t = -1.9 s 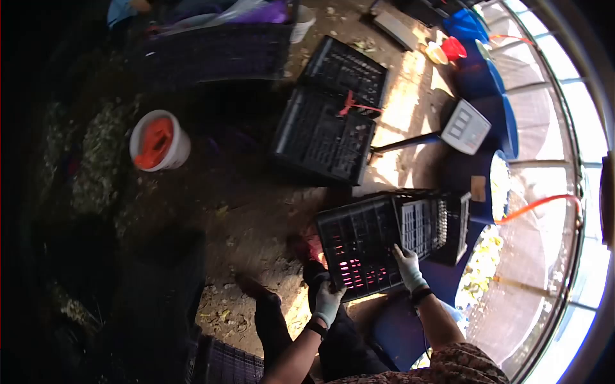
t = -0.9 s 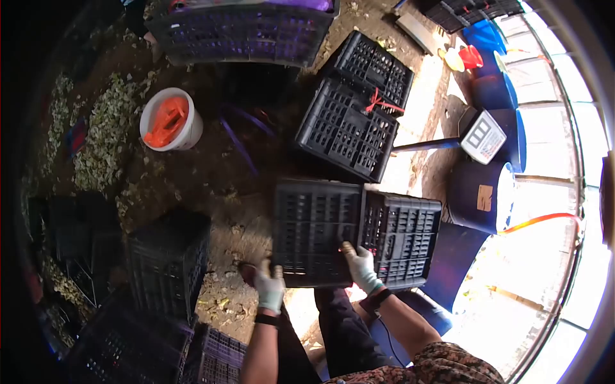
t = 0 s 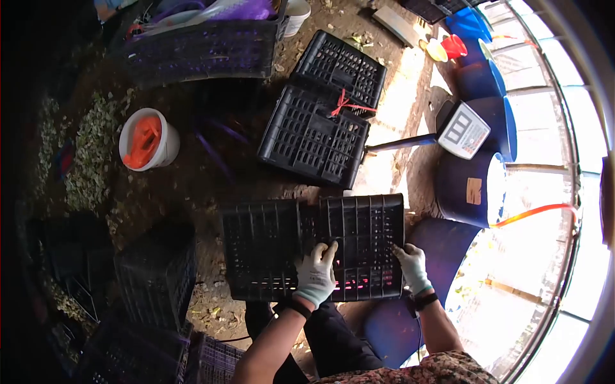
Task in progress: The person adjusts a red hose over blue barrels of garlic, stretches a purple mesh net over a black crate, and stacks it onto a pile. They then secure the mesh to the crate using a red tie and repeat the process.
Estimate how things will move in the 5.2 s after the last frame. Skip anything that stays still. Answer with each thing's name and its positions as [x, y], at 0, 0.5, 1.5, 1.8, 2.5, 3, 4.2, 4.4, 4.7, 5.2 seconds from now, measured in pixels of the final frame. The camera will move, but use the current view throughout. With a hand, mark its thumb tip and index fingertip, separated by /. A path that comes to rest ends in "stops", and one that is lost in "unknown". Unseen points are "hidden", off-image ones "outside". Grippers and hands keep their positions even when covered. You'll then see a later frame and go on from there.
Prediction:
black plastic crate: [261, 250] [239, 255] [224, 269] [207, 276] [194, 278] [233, 249] [224, 278] [229, 270] [231, 270] [218, 277]
black plastic crate: [362, 247] [395, 245] [379, 294] outside [373, 357] [364, 297] hidden hidden hidden hidden
black plastic crate: [309, 240] [319, 246] [283, 276] [226, 294] [247, 321] [215, 293] hidden hidden hidden hidden
left hand: [333, 264]/[335, 246] [298, 280]/[286, 254] [275, 283]/[258, 259] [286, 282]/[259, 257] [243, 280]/[222, 263] [174, 277]/[161, 267] [203, 304]/[172, 296] [208, 296]/[178, 293] [194, 297]/[172, 295] [245, 290]/[212, 281]
right hand: [394, 248]/[397, 255] [421, 246]/[423, 255] [431, 277]/[432, 287] [397, 297]/[395, 291] [441, 301]/[435, 296] [424, 281]/[422, 283] [317, 293]/[306, 289] [336, 239]/[331, 238] [293, 230]/[288, 229] [275, 239]/[271, 236]

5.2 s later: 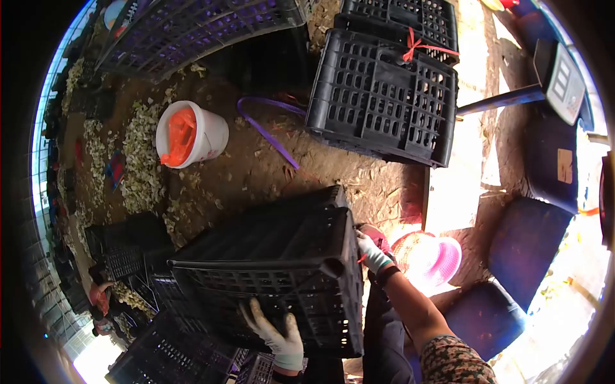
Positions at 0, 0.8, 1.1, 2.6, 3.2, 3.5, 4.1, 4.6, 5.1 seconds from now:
black plastic crate: [269, 288] outside [278, 377] [311, 257] [280, 247] [278, 244] [149, 293] outside [138, 375]
black plastic crate: hidden [447, 268] [465, 306] [425, 252] [440, 247] [412, 250] stops
black plastic crate: hidden hidden [418, 284] [373, 246] [380, 222] [346, 221] [283, 219] stops
red tie string: [361, 259] outside [398, 354] [407, 331] [335, 358] hidden hidden hidden hidden
left hand: [295, 315]/[252, 303] outside outside/[220, 341] outside outside unknown
right hand: [348, 233]/[343, 229] [421, 345]/[401, 344] [446, 333]/[425, 334] [394, 281]/[396, 264] [347, 263]/[359, 248] [320, 256]/[311, 257] [190, 308]/[204, 268] outside outside

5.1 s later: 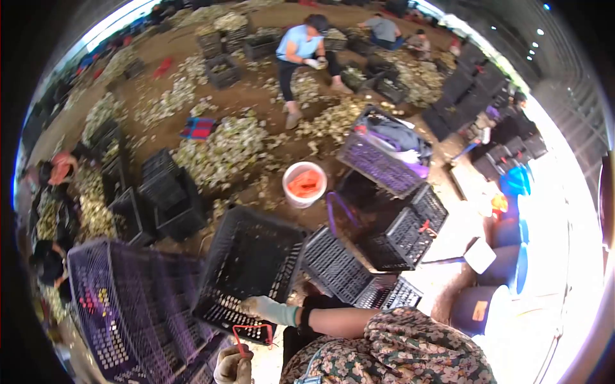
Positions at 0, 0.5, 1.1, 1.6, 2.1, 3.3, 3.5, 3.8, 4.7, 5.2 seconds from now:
black plastic crate: [252, 274] [293, 227] [275, 230] [252, 256] [238, 271] [249, 273] stops
red tie string: [250, 329] [326, 217] [375, 204] [363, 193] [352, 183] hidden hidden hidden hidden hidden
purple mesh net: [333, 206] [333, 206] [333, 206] [343, 212] [352, 217] [170, 95] [127, 92] [183, 203] [201, 212] [204, 214]
left hand: [249, 357]/[249, 355] [262, 212]/[269, 211] [284, 243]/[271, 230] unknown
right hand: [244, 319]/[237, 306] [375, 233]/[368, 235] [391, 204]/[391, 205] unknown

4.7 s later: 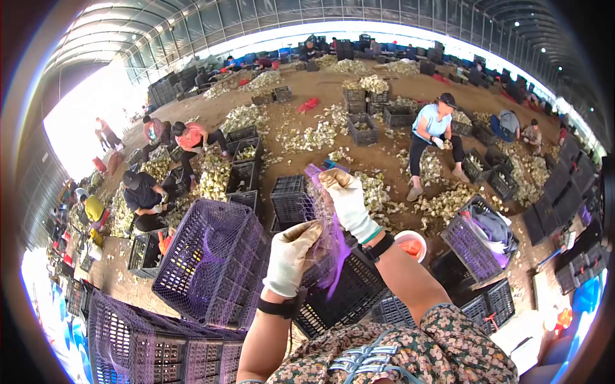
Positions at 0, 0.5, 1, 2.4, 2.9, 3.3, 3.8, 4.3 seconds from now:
purple mesh net: [329, 230] [330, 234] [336, 265] [340, 273] [332, 275] [326, 278] [323, 275] [335, 282]
left hand: [315, 227]/[320, 223] [318, 231]/[316, 225] [258, 264]/[263, 263] [255, 306]/[262, 310] [265, 302]/[271, 306] [268, 306]/[272, 311] [302, 336]/[303, 337] [309, 329]/[317, 331]
right hand: [324, 177]/[320, 178] [344, 218]/[340, 218] [420, 219]/[418, 223] [393, 224]/[392, 227] [376, 226]/[374, 229] [364, 236]/[365, 239] [391, 264]/[391, 268] [365, 242]/[360, 248]

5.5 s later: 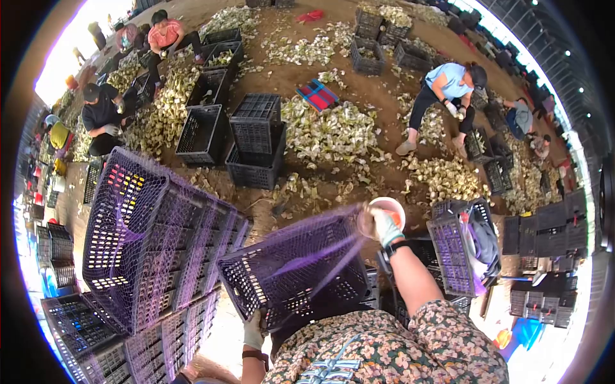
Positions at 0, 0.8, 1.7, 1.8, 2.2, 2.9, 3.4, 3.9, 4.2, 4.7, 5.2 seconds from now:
black plastic crate: [293, 271] [296, 277] [299, 276] [301, 277] [309, 281] [307, 284] [309, 282] [293, 276] [289, 279] [292, 281] [306, 286]
purple mesh net: [307, 257] [291, 284] [297, 278] [298, 279] [307, 281] [308, 287] [305, 283] [267, 277] [262, 281] [265, 282] [289, 289]
left hand: [256, 310]/[264, 313] [256, 335]/[251, 334] [260, 333]/[252, 329] [259, 334]/[253, 330] [222, 288]/[229, 285] [226, 288]/[228, 286] [228, 287]/[226, 286] [219, 281]/[218, 279] [212, 277]/[213, 276] [213, 270]/[213, 270] [225, 273]/[231, 270]
right hand: [367, 208]/[365, 211] [374, 283]/[373, 289] [381, 271]/[382, 287] [378, 270]/[377, 286] [388, 264]/[378, 268] [388, 274]/[378, 274] [381, 268]/[373, 270] [223, 264]/[230, 255] [226, 273]/[230, 263] [232, 276]/[234, 262] [243, 257]/[245, 258]

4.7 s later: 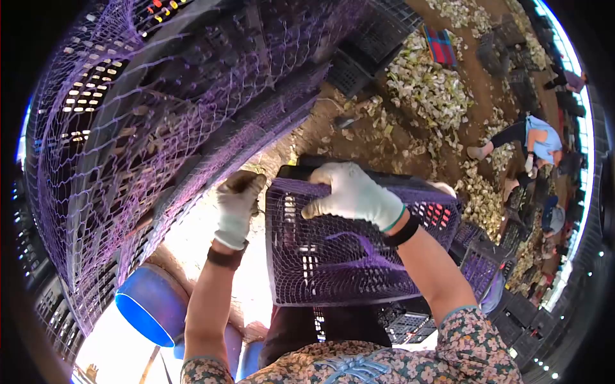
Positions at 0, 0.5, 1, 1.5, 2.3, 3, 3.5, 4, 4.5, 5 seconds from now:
black plastic crate: [360, 242] [362, 247] [350, 234] [443, 238] [424, 254] [391, 263] [381, 261] [366, 247] [331, 235] [278, 263]
purple mesh net: [360, 250] [361, 257] [349, 246] [443, 241] [423, 256] [391, 268] [392, 256] [361, 255] [330, 249] [284, 266]
left hand: [264, 179]/[262, 177] [269, 183]/[279, 182] [244, 182]/[250, 182] [465, 213]/[448, 204] [432, 184]/[432, 180] [266, 284]/[291, 278] [261, 278]/[272, 274] [253, 261]/[256, 258] [251, 269]/[256, 265] [259, 281]/[275, 268]
right hand: [308, 214]/[313, 185] [317, 176]/[318, 178] [496, 196]/[493, 180] [444, 258]/[454, 237] [453, 247]/[441, 233] [439, 293]/[435, 281] [451, 271]/[448, 260] [336, 305]/[353, 285] [350, 301]/[377, 270] [265, 305]/[264, 286]

